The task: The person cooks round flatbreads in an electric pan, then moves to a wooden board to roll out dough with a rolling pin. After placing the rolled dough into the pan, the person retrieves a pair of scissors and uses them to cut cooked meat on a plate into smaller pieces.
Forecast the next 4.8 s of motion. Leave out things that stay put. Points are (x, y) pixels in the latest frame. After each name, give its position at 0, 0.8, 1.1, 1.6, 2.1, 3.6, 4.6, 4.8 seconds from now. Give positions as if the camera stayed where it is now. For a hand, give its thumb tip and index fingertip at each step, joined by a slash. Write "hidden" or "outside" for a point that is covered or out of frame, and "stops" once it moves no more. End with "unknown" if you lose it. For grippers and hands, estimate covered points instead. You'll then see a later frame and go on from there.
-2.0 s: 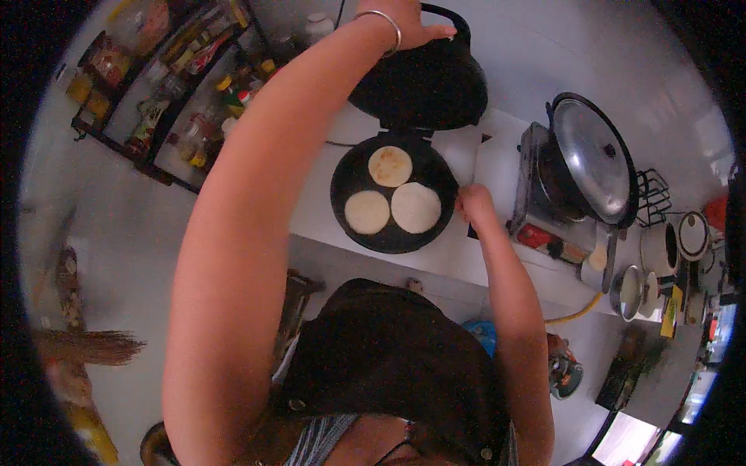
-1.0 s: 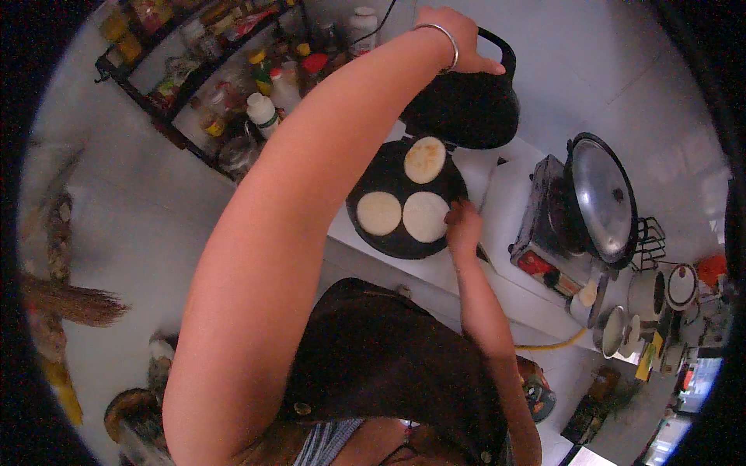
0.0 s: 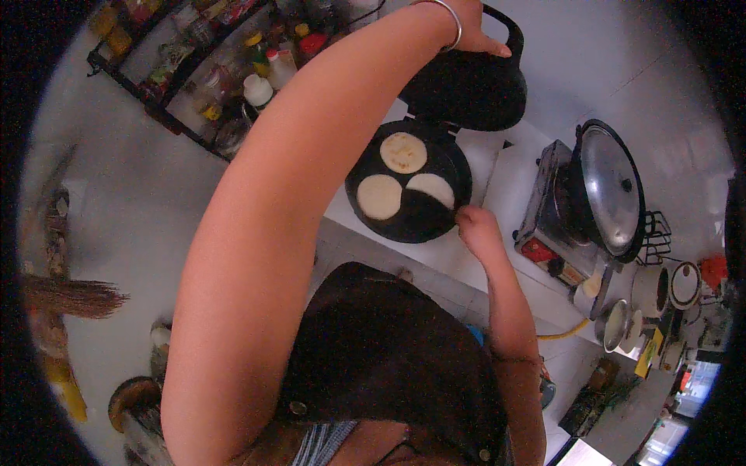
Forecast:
black electric pan lid: (469, 84) (467, 82) (469, 84) (465, 82) (464, 83) (468, 76) (463, 94) (483, 144)
black spatula: (422, 207) (411, 199) (405, 198) (395, 172) (433, 179) (533, 293) (580, 313) (548, 305)
browned round flatbread: (403, 153) (403, 153) (403, 153) (403, 153) (403, 153) (533, 261) (588, 285) (590, 284)
left hand: (503, 54)/(461, 12) (505, 51)/(462, 5) (502, 56)/(461, 10) (498, 47)/(461, 2) (496, 52)/(460, 6) (474, 38)/outside (445, 29)/(449, 13) (408, 110)/(419, 103)
right hand: (459, 216)/(459, 218) (426, 214)/(429, 211) (419, 204)/(416, 209) (430, 209)/(428, 199) (458, 211)/(458, 212) (542, 319)/(539, 319) (572, 350)/(570, 349) (555, 341)/(550, 338)

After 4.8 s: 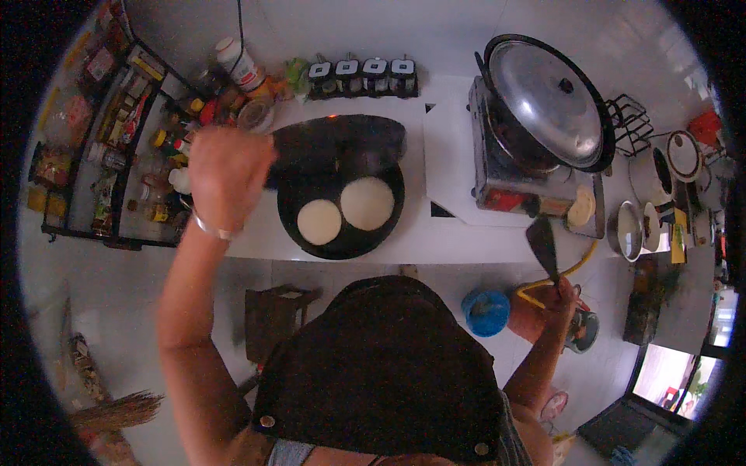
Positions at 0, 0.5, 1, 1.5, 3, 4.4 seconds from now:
black electric pan lid: (336, 149) (313, 207) (410, 193) (515, 190) (653, 391) hidden
black spatula: (543, 247) (466, 217) (528, 224) (584, 214) hidden hidden
left hand: (265, 156)/(266, 145) (318, 280)/(320, 276) (318, 280)/(317, 272) (341, 270)/(342, 265) (553, 423)/(556, 425) outside
right hand: (566, 281)/(560, 280) (494, 254)/(486, 253) (531, 265)/(523, 270) (580, 237)/(576, 236) (516, 434)/(512, 433) outside

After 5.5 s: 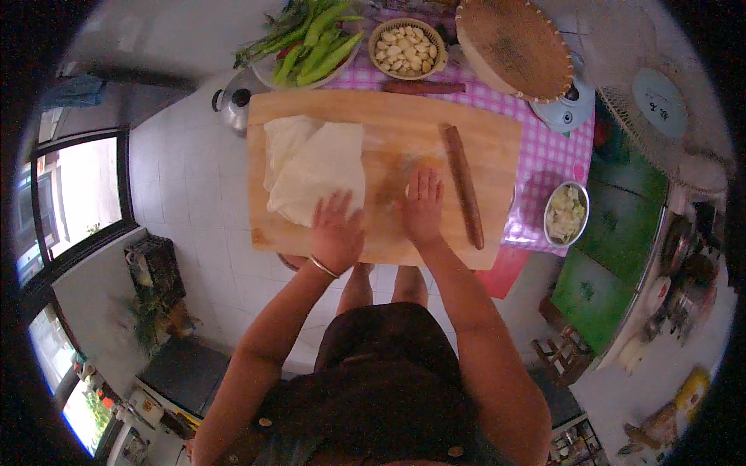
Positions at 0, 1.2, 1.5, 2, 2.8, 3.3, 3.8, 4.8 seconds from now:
piece of raw dough: (415, 190) (428, 192) (425, 189) (428, 184) (425, 184) (409, 203) (451, 195) (449, 192)
wooden rolling pin: (464, 186) (442, 175) (433, 184) (433, 180) (425, 200) (421, 254) (451, 202) (435, 208)
left hand: (359, 233)/(359, 210) (431, 219)/(422, 177) (426, 175)/(415, 138) (425, 173)/(409, 133) (406, 200)/(398, 173) (410, 253)/(413, 243) (429, 206)/(419, 178) (415, 213)/(419, 171)
right hand: (399, 200)/(420, 169) (465, 221)/(473, 200) (448, 181)/(467, 154) (446, 182)/(472, 153) (443, 202)/(462, 176) (424, 205)/(426, 194) (481, 208)/(495, 186) (448, 249)/(463, 220)

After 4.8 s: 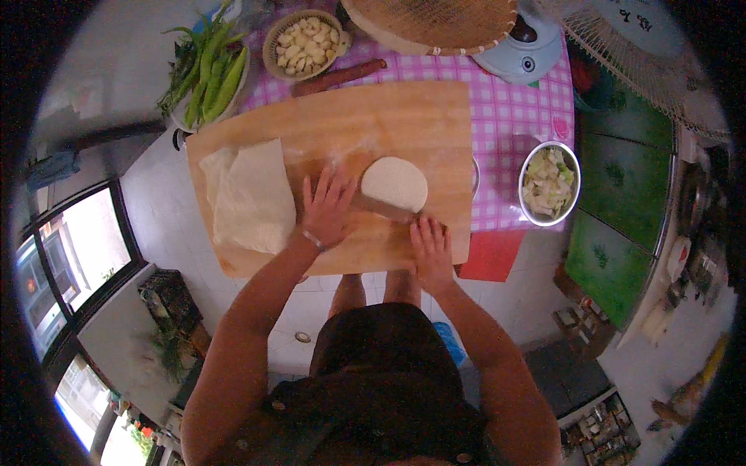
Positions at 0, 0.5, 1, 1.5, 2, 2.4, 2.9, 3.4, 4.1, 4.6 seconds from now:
piece of raw dough: (394, 186) (394, 188) (394, 187) (393, 190) (395, 189) (392, 186) (470, 265) (550, 411) (565, 439) (531, 460)
wooden rolling pin: (380, 207) (394, 192) (396, 184) (399, 162) (385, 157) (389, 125) (404, 142) (404, 142) hidden hidden
left hand: (360, 217)/(351, 172) (371, 192)/(358, 147) (372, 179)/(351, 136) (394, 137)/(382, 91) (362, 174)/(341, 154) (377, 178)/(365, 174) (452, 299)/(461, 288) (508, 446)/(538, 420) (575, 440)/(567, 433) (565, 446)/(567, 447)
right hand: (408, 249)/(418, 214) (426, 214)/(442, 181) (424, 199)/(442, 165) (442, 166)/(464, 137) (434, 159)/(439, 144) (437, 159)/(437, 137) (474, 259)/(467, 237) (564, 401)/(576, 384) (555, 443)/(563, 428) outside/(525, 461)

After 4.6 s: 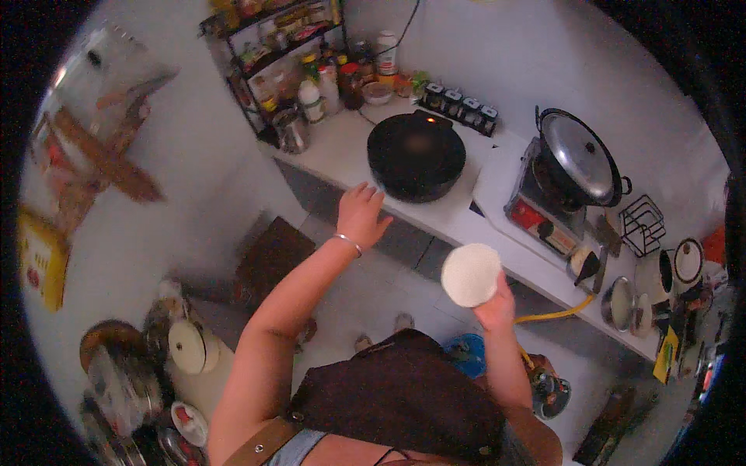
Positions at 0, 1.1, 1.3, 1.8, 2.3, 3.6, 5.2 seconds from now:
black electric pan lid: (416, 151) (452, 87) (451, 90) (456, 92) (455, 91) (453, 93) (413, 153)
piece of raw dough: (471, 275) (453, 161) (415, 138) (402, 144) (402, 146) (412, 148) hidden
left hand: (387, 216)/(382, 196) (470, 36)/(455, 27) (470, 38)/(456, 26) (470, 41)/(457, 28) (470, 40)/(455, 27) (469, 42)/(453, 28) (375, 188)/(389, 166)
right hand: (505, 271)/(484, 258) (461, 159)/(460, 156) (428, 137)/(428, 134) (409, 151)/(404, 143) (410, 150)/(405, 146) (415, 174)/(411, 168) (473, 226)/(477, 220)

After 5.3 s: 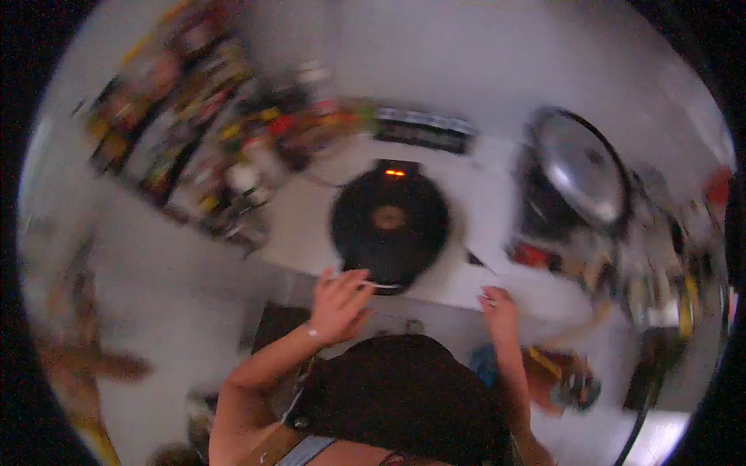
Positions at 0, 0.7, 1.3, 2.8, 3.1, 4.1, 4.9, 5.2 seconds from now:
left hand: (368, 308)/(377, 284) (476, 397)/(491, 394) (549, 450)/(553, 456) (605, 441)/(608, 434) (630, 410)/(632, 402) (653, 355)/(649, 348) (649, 372)/(644, 369) (672, 334)/(671, 324)
right hand: (485, 299)/(489, 290) (525, 426)/(524, 425) outside outside outside (675, 320)/(674, 318) (676, 301)/(672, 298) (676, 323)/(671, 323)

